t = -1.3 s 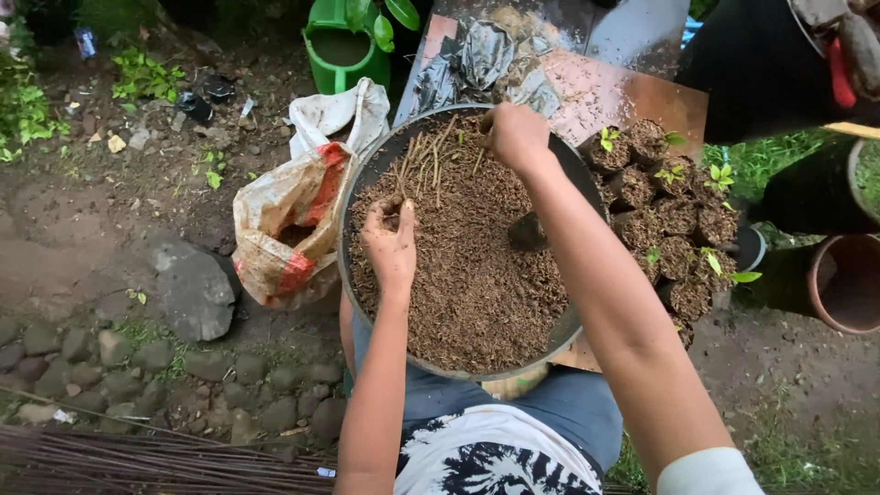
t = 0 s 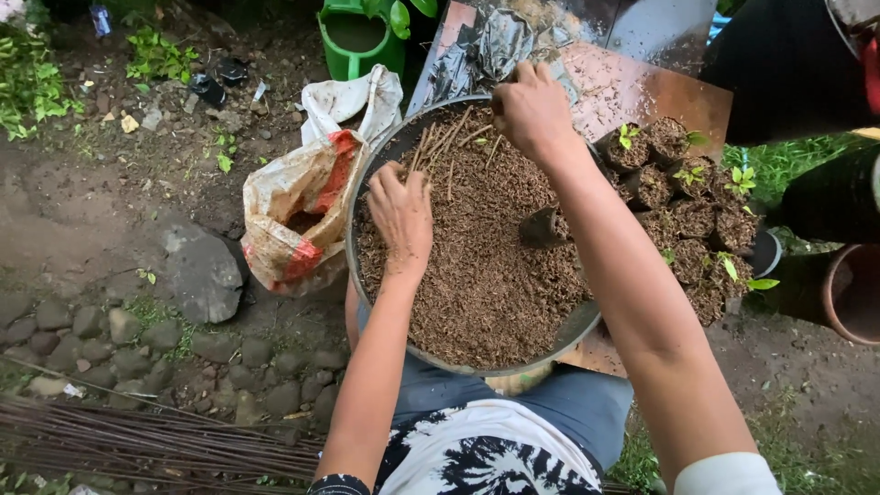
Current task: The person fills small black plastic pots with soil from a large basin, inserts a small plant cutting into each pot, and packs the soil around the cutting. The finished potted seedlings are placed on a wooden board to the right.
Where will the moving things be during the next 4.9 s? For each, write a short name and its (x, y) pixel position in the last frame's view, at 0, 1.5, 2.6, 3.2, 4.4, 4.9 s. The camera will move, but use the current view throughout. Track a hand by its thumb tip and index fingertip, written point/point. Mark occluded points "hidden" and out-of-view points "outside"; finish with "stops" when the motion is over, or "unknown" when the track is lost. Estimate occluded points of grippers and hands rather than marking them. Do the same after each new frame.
small black plastic pot of soil: (545, 227) (568, 225) (556, 223) (552, 224) stops
plant cutting with one green leaf: hidden hidden (607, 205) (591, 210) (557, 200) (583, 213)
left hand: (426, 182)/(417, 177) (580, 210)/(564, 198) (567, 263)/(539, 196) (558, 246)/(537, 201) stops
right hand: (491, 119)/(498, 107) (637, 225)/(645, 120) (609, 228)/(609, 214) (595, 223)/(595, 214) (564, 223)/(565, 217) (579, 232)/(585, 226)

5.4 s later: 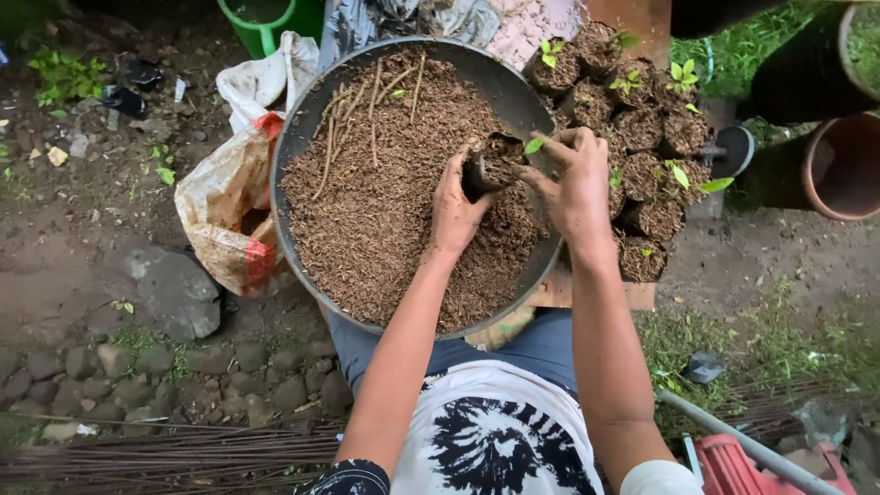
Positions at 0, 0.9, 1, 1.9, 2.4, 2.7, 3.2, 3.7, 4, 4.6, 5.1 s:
left hand: (500, 189)/(470, 145) (374, 199)/(366, 184) (372, 204)/(366, 184) (451, 224)/(449, 202) (429, 207)/(438, 188) (459, 181)/(461, 161) (480, 172)/(484, 142) (498, 181)/(496, 156) (490, 180)/(474, 144) (503, 188)/(484, 147) (514, 182)/(466, 124)
right hand: (533, 162)/(549, 141) (451, 236)/(459, 216) (458, 238)/(462, 215) (472, 248)/(487, 238) (518, 179)/(496, 185) (513, 140)/(513, 122) (533, 140)/(520, 122) (525, 211)/(539, 188) (514, 192)/(517, 150) (509, 170)/(519, 159) (514, 191)/(509, 186)

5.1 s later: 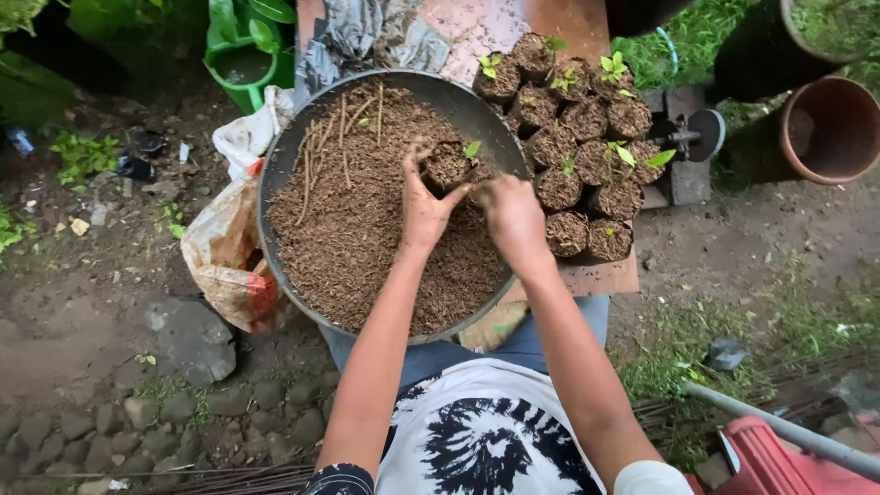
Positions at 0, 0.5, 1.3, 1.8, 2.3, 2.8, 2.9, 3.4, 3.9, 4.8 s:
left hand: (473, 183)/(422, 138) (449, 194)/(414, 159) (426, 198)/(420, 168) (436, 186)/(433, 145) (458, 179)/(455, 146) (459, 187)/(445, 143) (460, 186)/(452, 152) (447, 150)/(445, 131) (418, 163)/(426, 154) (435, 155)/(437, 141)
right hand: (480, 194)/(476, 190) (463, 256)/(459, 240) (476, 181)/(464, 154) (454, 140)/(443, 117) (494, 190)/(482, 145) (492, 191)/(474, 164) (497, 184)/(479, 154) (463, 167)/(462, 153) (478, 164)/(482, 139) (462, 173)/(474, 144)

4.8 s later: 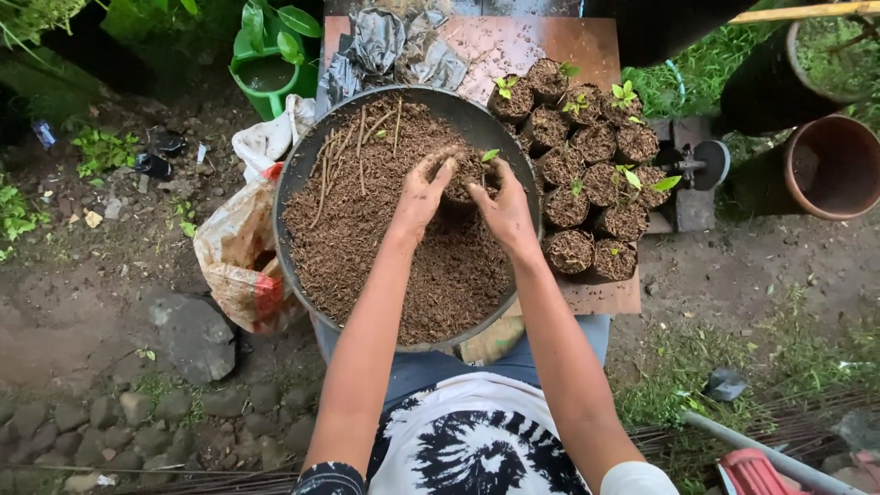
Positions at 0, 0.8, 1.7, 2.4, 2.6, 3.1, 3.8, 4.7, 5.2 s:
left hand: (451, 168)/(453, 155) (409, 186)/(410, 169) (432, 202)/(435, 185) (456, 175)/(459, 159) (471, 165)/(468, 154) (458, 163)/(452, 157) (436, 162)/(440, 160) (438, 175)/(449, 158) (381, 197)/(396, 188)
right hand: (476, 187)/(489, 159) (442, 243)/(454, 230) (483, 193)/(470, 170) (467, 203)/(471, 185) (478, 197)/(484, 179) (480, 202)/(481, 195) (455, 199)/(460, 168) (491, 190)/(500, 192) (479, 233)/(477, 222)

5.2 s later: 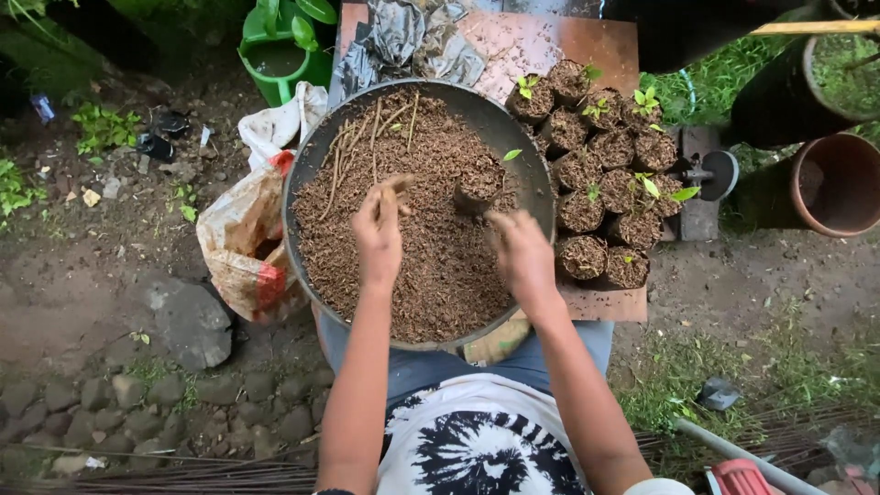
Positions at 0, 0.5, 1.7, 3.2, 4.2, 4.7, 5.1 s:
left hand: (396, 192)/(411, 183) (407, 266)/(411, 258) (431, 252)/(439, 242) (473, 168)/(486, 154) (335, 193)/(366, 199) (348, 215)/(363, 208) (430, 191)/(444, 178)
right hand: (489, 233)/(489, 221) (493, 311)/(486, 289) (502, 215)/(495, 195) (490, 186)/(498, 166) (400, 245)/(406, 214) (447, 279)/(445, 273) (495, 204)/(493, 189)

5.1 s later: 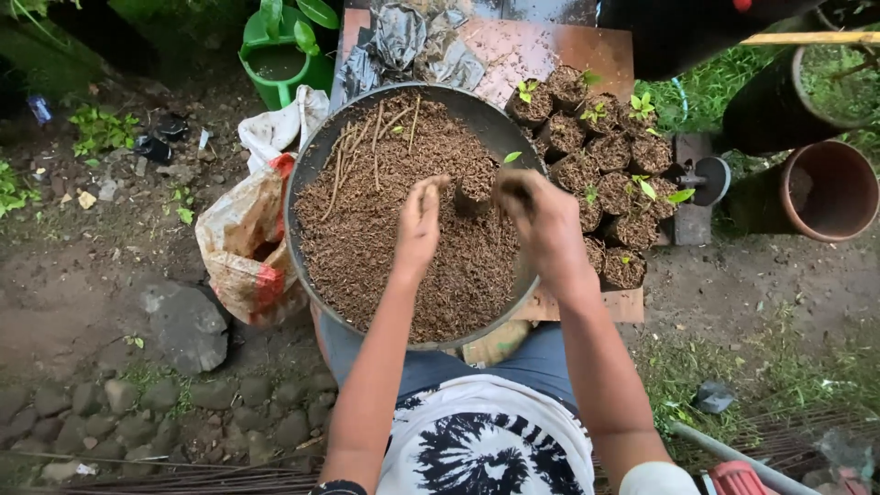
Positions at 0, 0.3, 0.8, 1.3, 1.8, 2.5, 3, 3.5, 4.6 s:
left hand: (433, 190)/(447, 178) (457, 171)/(460, 162) (468, 179)/(477, 157) (450, 155)/(483, 149) (477, 163)/(476, 157) (486, 168)/(491, 162) (465, 146)/(466, 151) (448, 173)/(458, 181) (476, 162)/(484, 146)
right hand: (498, 203)/(496, 188) (509, 169)/(500, 147) (515, 206)/(520, 192) (480, 208)/(485, 180) (492, 190)/(500, 187) (501, 180)/(505, 184) (505, 182)/(503, 179) (498, 177)/(499, 178) (486, 207)/(494, 181)

